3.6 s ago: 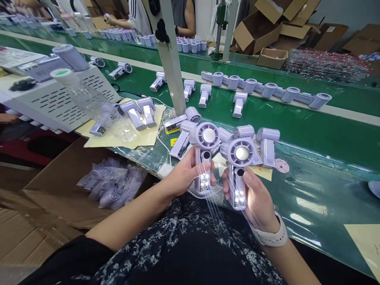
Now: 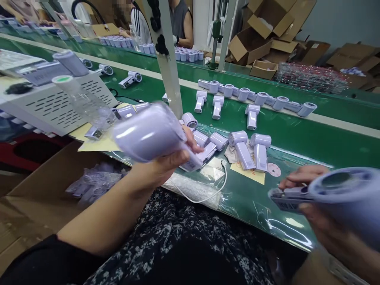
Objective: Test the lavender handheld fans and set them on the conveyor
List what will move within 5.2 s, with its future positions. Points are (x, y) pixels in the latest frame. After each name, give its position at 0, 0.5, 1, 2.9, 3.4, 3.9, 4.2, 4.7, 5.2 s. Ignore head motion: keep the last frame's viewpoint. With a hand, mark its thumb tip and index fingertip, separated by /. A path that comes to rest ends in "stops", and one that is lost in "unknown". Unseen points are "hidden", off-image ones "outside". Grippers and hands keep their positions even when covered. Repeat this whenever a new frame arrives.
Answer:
lavender handheld fan: (159, 139) (184, 171) (213, 177) hidden hidden (241, 179) (258, 182) (259, 180) (244, 184)
bubble wrap bag: hidden hidden hidden hidden outside (208, 194) (212, 167) (193, 177) (199, 183)
left hand: (189, 163)/(189, 150) (151, 176)/(207, 162) (160, 120)/(163, 117) unknown

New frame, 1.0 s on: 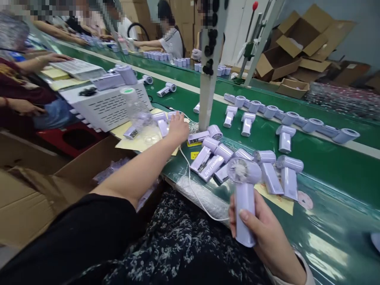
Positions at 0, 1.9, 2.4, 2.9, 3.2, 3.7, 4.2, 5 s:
lavender handheld fan: (245, 196) hidden hidden (271, 203) (293, 211) (292, 208) (272, 209) (274, 212)
bubble wrap bag: hidden hidden (15, 171) (222, 208) (229, 180) (207, 187) (212, 194) (231, 165)

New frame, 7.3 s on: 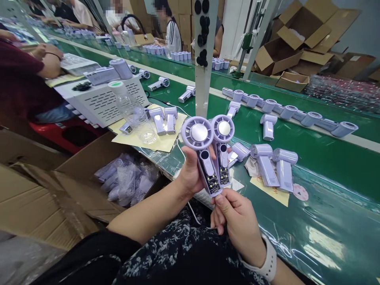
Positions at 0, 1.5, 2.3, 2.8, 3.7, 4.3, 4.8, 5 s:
lavender handheld fan: (222, 146) (271, 170) (268, 186) (268, 189) (265, 193) (272, 195) (271, 199) (274, 195)
lavender handheld fan: (204, 153) hidden (246, 175) (236, 171) (237, 173) (240, 177) (245, 185) (250, 184)
white charging cable: (195, 218) (200, 160) stops
right hand: (214, 190)/(211, 206) (251, 191)/(250, 171) (257, 195)/(250, 180) (258, 197)/(250, 189) (259, 198)/(248, 196) (271, 195)/(258, 196) (277, 197)/(260, 190) (281, 193)/(267, 190)

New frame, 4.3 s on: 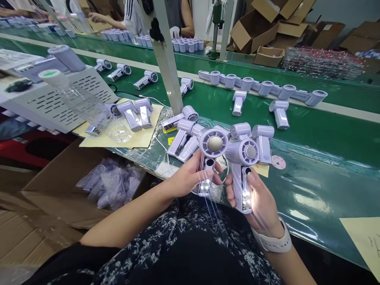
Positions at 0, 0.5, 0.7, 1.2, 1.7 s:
lavender handheld fan: (243, 170) (242, 174) (245, 170) (253, 178) (255, 182)
lavender handheld fan: (210, 158) (214, 166) (217, 164) (219, 168) (227, 173)
left hand: (217, 170)/(214, 161) (212, 163)/(213, 157) (216, 170)/(216, 160) (219, 175)/(226, 163) (224, 185)/(222, 165)
right hand: (246, 171)/(236, 174) (250, 172)/(236, 168) (255, 167)/(243, 167) (264, 171)/(247, 172) (259, 172)/(252, 162)

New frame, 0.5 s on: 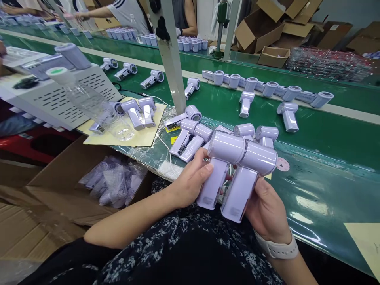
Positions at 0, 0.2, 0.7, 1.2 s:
lavender handheld fan: (246, 176) (249, 172) (258, 180) (259, 183)
lavender handheld fan: (218, 166) (221, 164) (223, 169) (231, 174)
left hand: (216, 163)/(216, 158) (220, 171)/(220, 160) (223, 176)/(230, 164) (228, 186)/(225, 166)
right hand: (254, 173)/(240, 169) (259, 169)/(247, 169) (269, 173)/(251, 173) (263, 174)/(256, 163)

